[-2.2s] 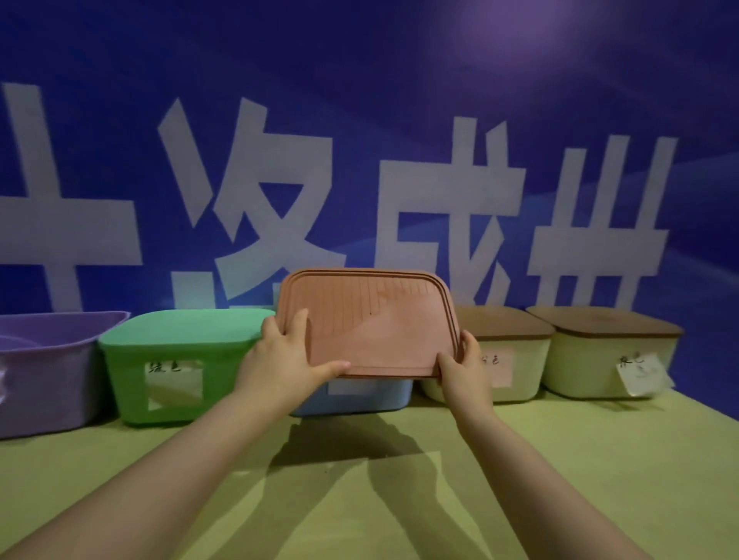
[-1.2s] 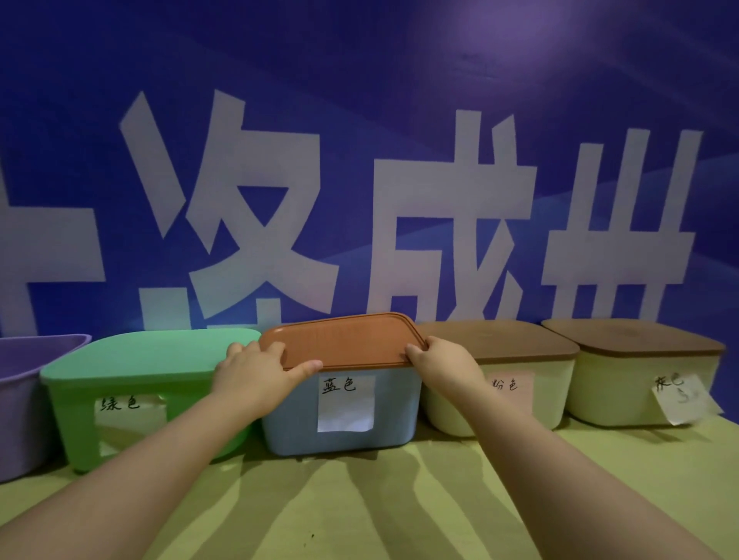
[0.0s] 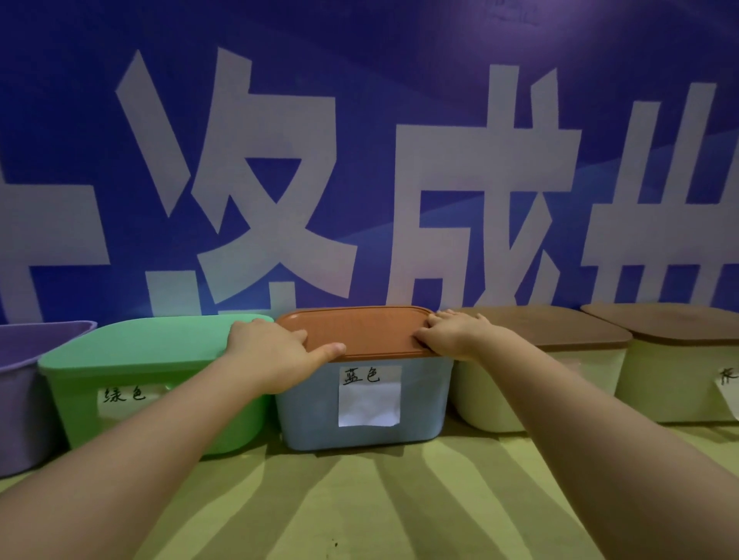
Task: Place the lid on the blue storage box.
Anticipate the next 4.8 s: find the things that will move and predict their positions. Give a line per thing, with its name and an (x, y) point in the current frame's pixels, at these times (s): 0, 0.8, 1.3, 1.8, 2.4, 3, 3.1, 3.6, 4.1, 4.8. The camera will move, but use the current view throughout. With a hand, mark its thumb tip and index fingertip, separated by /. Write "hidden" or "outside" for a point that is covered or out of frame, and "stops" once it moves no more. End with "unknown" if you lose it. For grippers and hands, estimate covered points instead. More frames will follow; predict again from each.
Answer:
orange-brown plastic lid: (360, 331) (366, 340) (367, 340) (369, 341) (360, 342) (367, 345) (370, 344) (369, 341) (367, 340) (363, 335)
left hand: (342, 344)/(305, 333) (353, 342)/(327, 326) (348, 328)/(316, 307) (347, 321)/(321, 313) (336, 327)/(306, 310) (340, 332)/(310, 311) (342, 331)/(313, 310) (346, 325)/(321, 310) (348, 318)/(329, 316) (352, 367)/(349, 337)
right hand: (411, 327)/(421, 317) (418, 319)/(442, 333) (408, 319)/(415, 313) (403, 323)/(418, 323) (391, 326)/(410, 323) (394, 324)/(413, 315) (395, 322)/(412, 315) (395, 320)/(412, 314) (416, 315)/(422, 327) (350, 340)/(380, 359)

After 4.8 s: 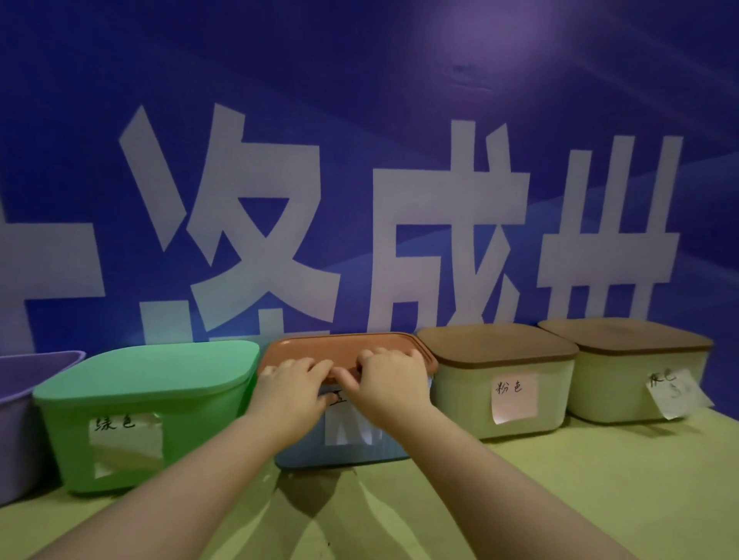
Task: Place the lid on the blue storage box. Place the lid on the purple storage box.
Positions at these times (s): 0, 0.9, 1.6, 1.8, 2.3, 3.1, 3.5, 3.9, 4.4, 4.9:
orange-brown plastic lid: (348, 354) (332, 347) stops
light purple plastic lid: hidden outside outside outside outside outside (4, 393) (5, 389) (28, 377) (41, 371)
left hand: (338, 384)/(335, 357) (177, 434)/(171, 386) unknown
right hand: (336, 360)/(363, 376) (292, 408)/(297, 412) outside unknown

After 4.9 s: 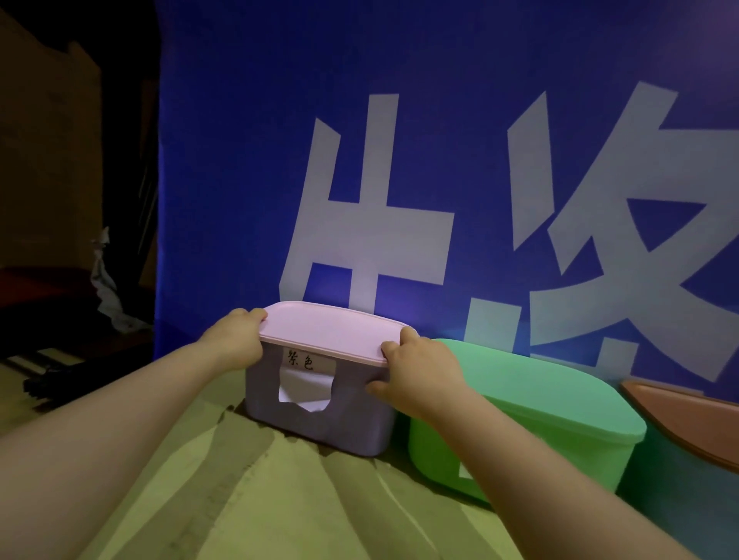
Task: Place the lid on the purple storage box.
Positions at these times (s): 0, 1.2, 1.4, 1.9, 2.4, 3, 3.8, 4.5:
left hand: (251, 342)/(262, 307) (284, 319)/(271, 332) (292, 320)/(279, 324) (290, 322)/(283, 321) (293, 320)/(282, 321) (309, 314)/(303, 300) (322, 319)/(304, 320) (304, 310)/(297, 312)
right hand: (364, 376)/(384, 350) (365, 336)/(382, 343) (366, 340)/(384, 339) (337, 329)/(374, 325) (341, 332)/(373, 336) (328, 328)/(372, 322) (334, 329)/(373, 329) (371, 332)/(378, 336)

